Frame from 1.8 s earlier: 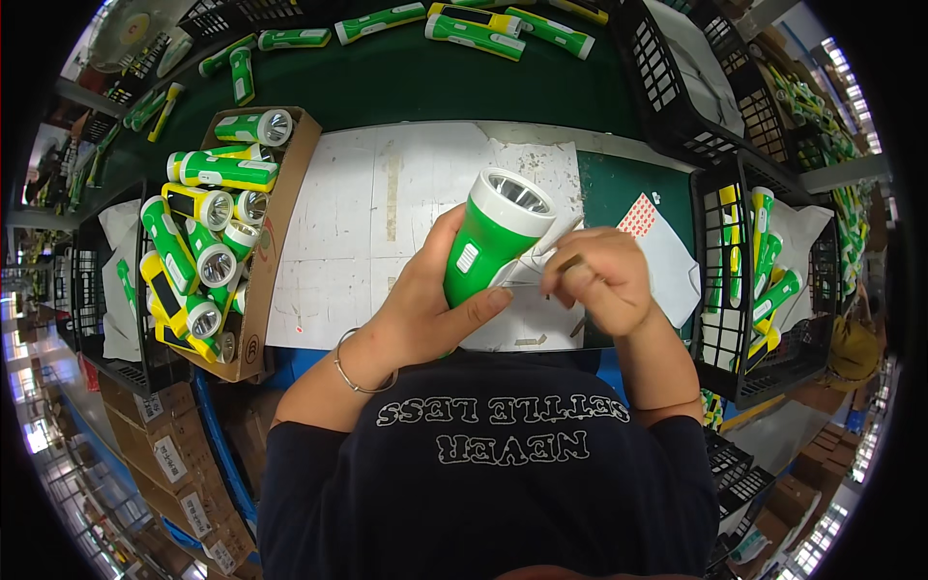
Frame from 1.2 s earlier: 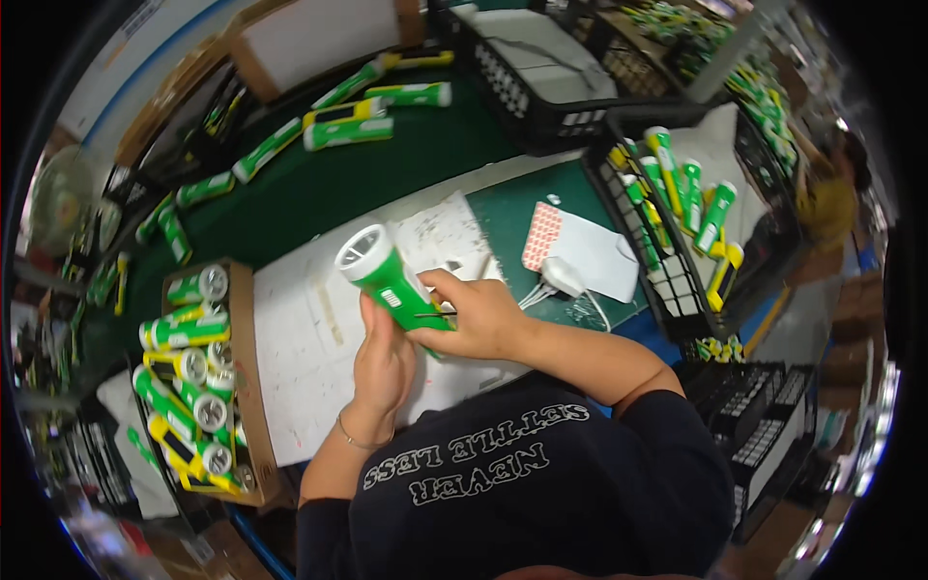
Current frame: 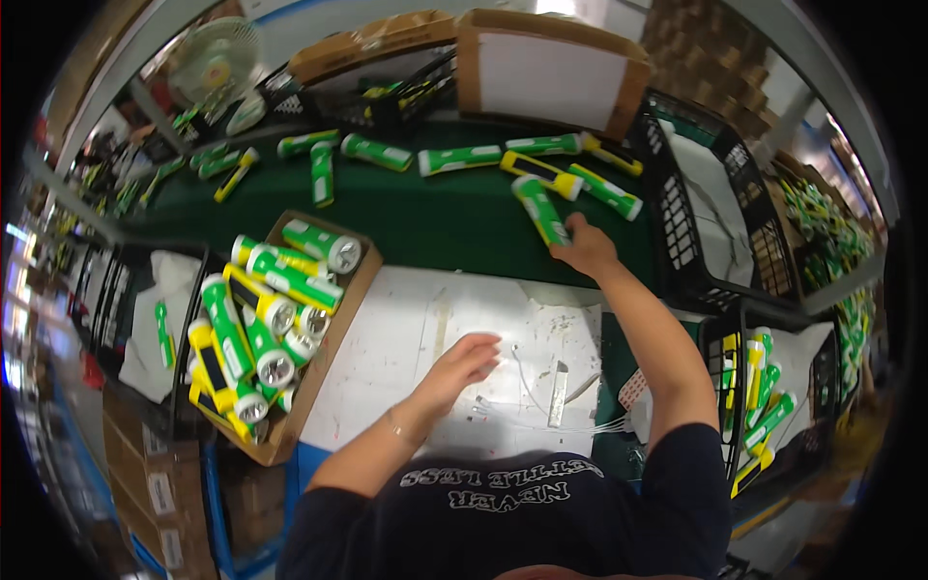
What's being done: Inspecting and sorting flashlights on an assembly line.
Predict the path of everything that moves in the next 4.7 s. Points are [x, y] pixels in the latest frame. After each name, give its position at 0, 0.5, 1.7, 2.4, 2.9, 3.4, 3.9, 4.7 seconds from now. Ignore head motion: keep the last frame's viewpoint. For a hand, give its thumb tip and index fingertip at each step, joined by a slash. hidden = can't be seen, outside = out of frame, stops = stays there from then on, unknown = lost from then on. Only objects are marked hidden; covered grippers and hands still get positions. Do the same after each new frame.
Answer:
green and yellow flashlight: [541, 213] [516, 354] [508, 370] [487, 375] [520, 385] [504, 392] [485, 368] [507, 363]
white charging cable: [534, 399] [534, 399] [534, 399] [534, 399] [535, 401] [537, 404] [538, 406] [552, 410]
silver utility knife: [558, 394] [558, 394] [558, 394] [558, 395] [596, 321] stops
left hand: [486, 349]/[495, 339] [515, 326]/[533, 339] [494, 330]/[519, 334] [498, 350]/[496, 338] [508, 401]/[513, 359] [468, 417]/[470, 381] [488, 403]/[468, 361] [505, 394]/[486, 352]
right hand: [556, 248]/[573, 228] [551, 409]/[565, 382] [498, 456]/[517, 442] [551, 382]/[574, 383] [551, 380]/[547, 348] [554, 394]/[547, 351] [511, 371]/[523, 356] [530, 374]/[526, 370]

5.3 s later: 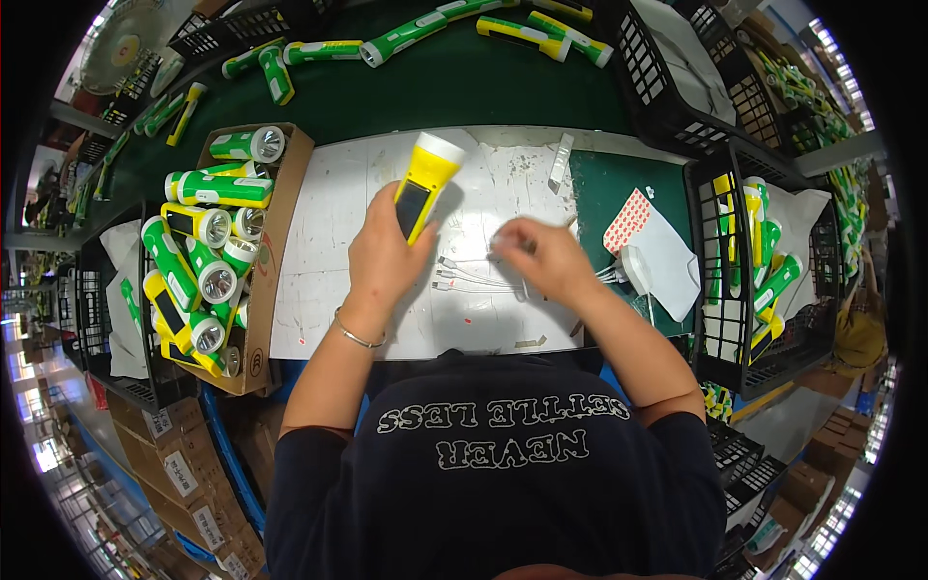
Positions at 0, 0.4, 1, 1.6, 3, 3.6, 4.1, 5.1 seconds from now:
green and yellow flashlight: [420, 193] [495, 244] [500, 227] [503, 293] [486, 285] [465, 273] [479, 248] [774, 210]
white charging cable: [519, 278] hidden hidden hidden hidden hidden [535, 261] [535, 261]
left hand: [433, 227]/[400, 187] [483, 285]/[473, 234] [482, 269]/[475, 223] [519, 335]/[529, 314] [512, 301]/[511, 295] [459, 233]/[494, 239] [471, 203]/[496, 218] [468, 214]/[489, 207]
right hand: [499, 242]/[501, 226] [511, 199]/[514, 199] [525, 176]/[519, 182] [538, 217]/[526, 221] [500, 202]/[515, 225] [563, 224]/[536, 239] [495, 320]/[493, 320] [682, 129]/[693, 119]

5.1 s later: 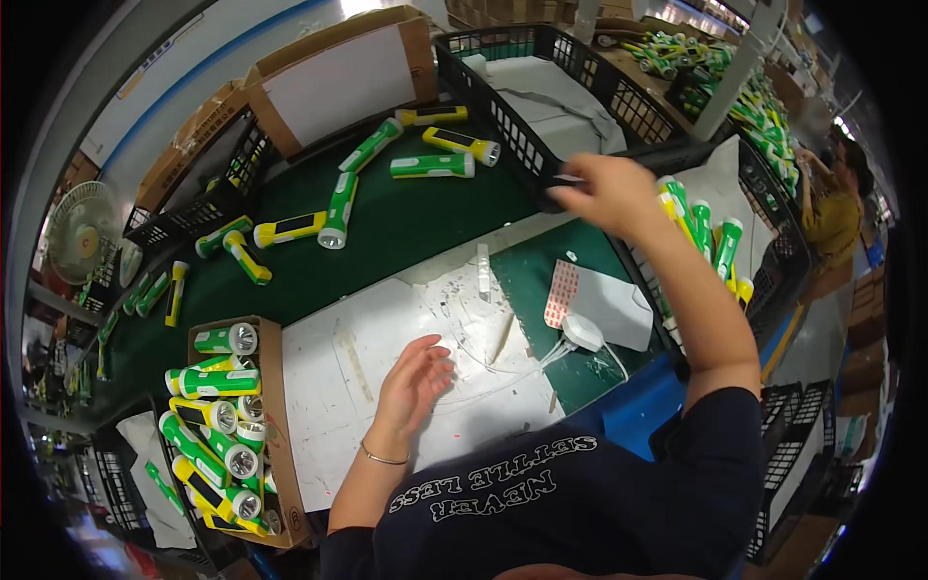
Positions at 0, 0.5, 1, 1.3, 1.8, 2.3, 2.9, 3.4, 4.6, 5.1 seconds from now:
green and yellow flashlight: [432, 167] [432, 169] [448, 369] [429, 371] [428, 369] [396, 361] [416, 376] [428, 370] [414, 344] [421, 344]
small thin metal tool: [568, 180] [545, 244] [519, 310] [502, 347] hidden hidden hidden hidden [455, 330] [456, 329]
left hand: [420, 353]/[436, 339] [392, 351]/[411, 342] [426, 341]/[458, 337] [406, 343]/[436, 347] [410, 348]/[427, 340] [370, 343]/[395, 331] [425, 369]/[411, 346] [405, 422]/[391, 393] [424, 375]/[393, 341] [435, 374]/[403, 340]
right hand: [564, 195]/[573, 177] [458, 176]/[461, 156] [483, 311]/[472, 287] [488, 369]/[481, 355] [470, 389]/[479, 385] [476, 457]/[485, 448] [448, 342]/[456, 321] [479, 369]/[446, 318] [437, 350]/[440, 352] [440, 347]/[443, 349]

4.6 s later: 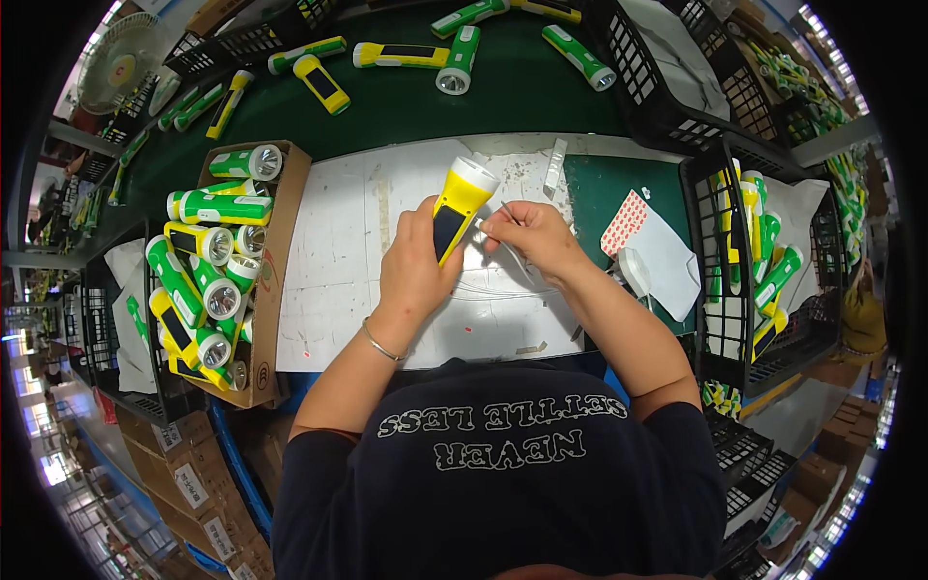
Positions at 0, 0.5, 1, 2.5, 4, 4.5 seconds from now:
green and yellow flashlight: [455, 216] [461, 218] [414, 200] [753, 199] stops
green and yellow flashlight: [577, 58] [577, 58] [577, 58] [571, 53] [690, 199] [463, 199]
white charging cable: [522, 265] [526, 268] [525, 279] [497, 282] hidden hidden
small thin metal tool: [509, 213] [511, 213] hidden hidden hidden [491, 292]
left hand: [456, 251]/[436, 203] [470, 254]/[447, 206] [438, 228]/[407, 196] [436, 256]/[436, 233] [700, 108]/[712, 144] [458, 145]/[496, 157]
right hand: [482, 228]/[483, 231] [487, 225]/[488, 229] [495, 245]/[495, 249] [580, 83]/[600, 67] [401, 303]/[395, 329] [458, 259]/[451, 279]

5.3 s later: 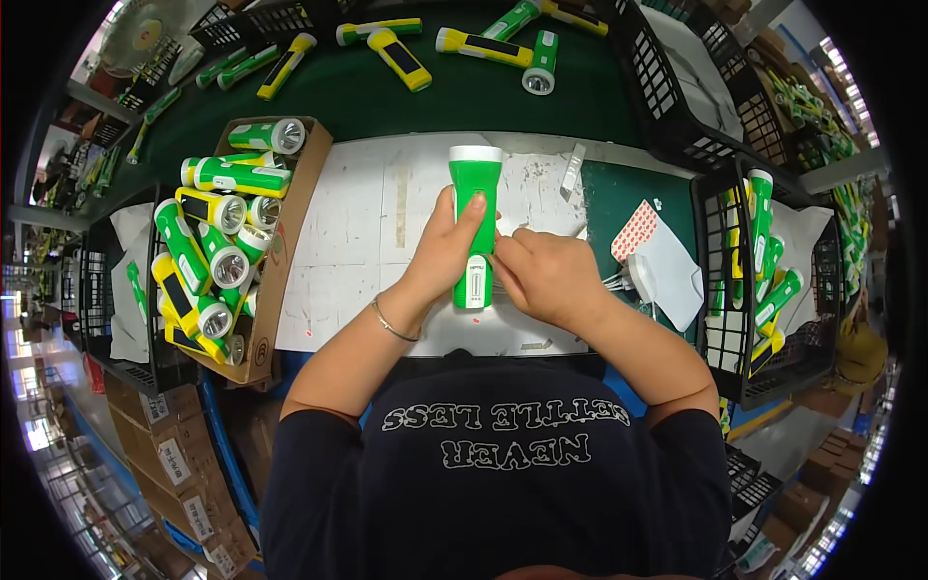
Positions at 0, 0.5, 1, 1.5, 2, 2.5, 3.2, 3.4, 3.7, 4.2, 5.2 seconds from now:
green and yellow flashlight: [474, 228] [465, 229] [483, 245] [445, 235] [462, 221] [457, 206] [773, 254] [774, 261] [763, 217] stops
green and yellow flashlight: [399, 59] [399, 59] [399, 59] [399, 59] [399, 59] [399, 59] [430, 51] [413, 52] [427, 75] [473, 195] [473, 208]
small thin metal tool: [499, 270] [496, 258] hidden hidden hidden hidden hidden hidden hidden [555, 246] hidden
left hand: [475, 195]/[485, 198] [474, 208]/[472, 195] [442, 286]/[447, 243] [456, 265]/[439, 229] [471, 255]/[449, 219] [466, 231]/[440, 195] [471, 95]/[467, 72] [452, 79]/[440, 69] [427, 101]/[419, 78] [460, 164]/[488, 184] [450, 176]/[482, 189]
right hand: [499, 262]/[508, 259] [474, 263]/[515, 269] [523, 265]/[514, 205] [475, 246]/[483, 225] [488, 237]/[492, 241] [497, 242]/[503, 244] [764, 287]/[774, 290] [757, 285]/[777, 285] [760, 257]/[775, 244] [544, 257]/[552, 232] [494, 356]/[515, 348]

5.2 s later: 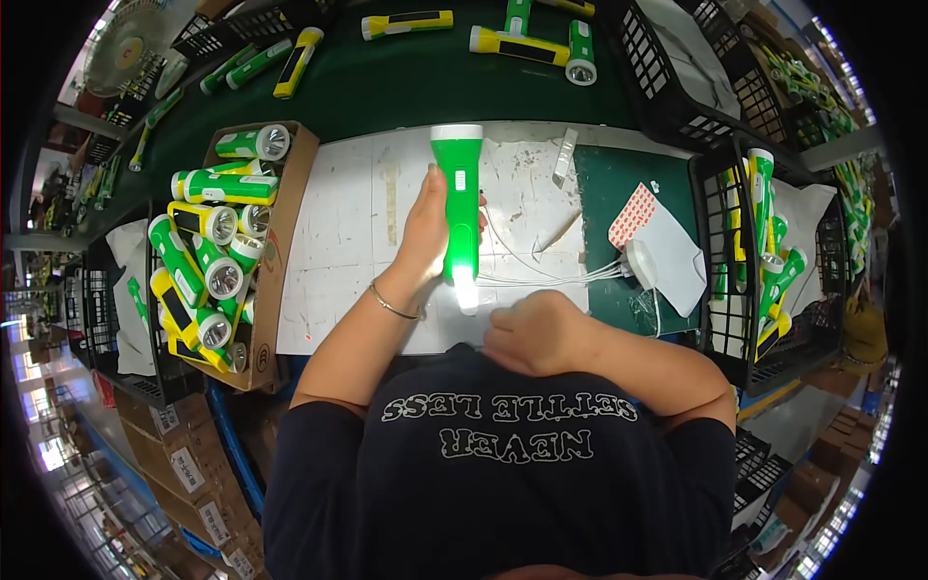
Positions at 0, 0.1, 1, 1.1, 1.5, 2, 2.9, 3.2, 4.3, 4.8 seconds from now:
green and yellow flashlight: [460, 203] [465, 202] [463, 235] [461, 236] [440, 236] [432, 242] [452, 213] [458, 228] [788, 213] [775, 204]
left hand: [437, 170]/[471, 181] [446, 168]/[473, 176] [413, 275]/[412, 240] [412, 274]/[411, 238] [388, 278]/[380, 244] [456, 258]/[442, 224] [469, 242]/[445, 204] [473, 257]/[451, 217] [462, 262]/[464, 203] [456, 220]/[463, 191]
right hand: [492, 351]/[512, 342] [485, 326]/[509, 316] [523, 263]/[511, 199] [521, 258]/[509, 194] [520, 259]/[503, 188] [473, 232]/[484, 216] [485, 225]/[488, 231] [487, 236]/[494, 242] [749, 233]/[751, 240] [758, 227]/[778, 225]

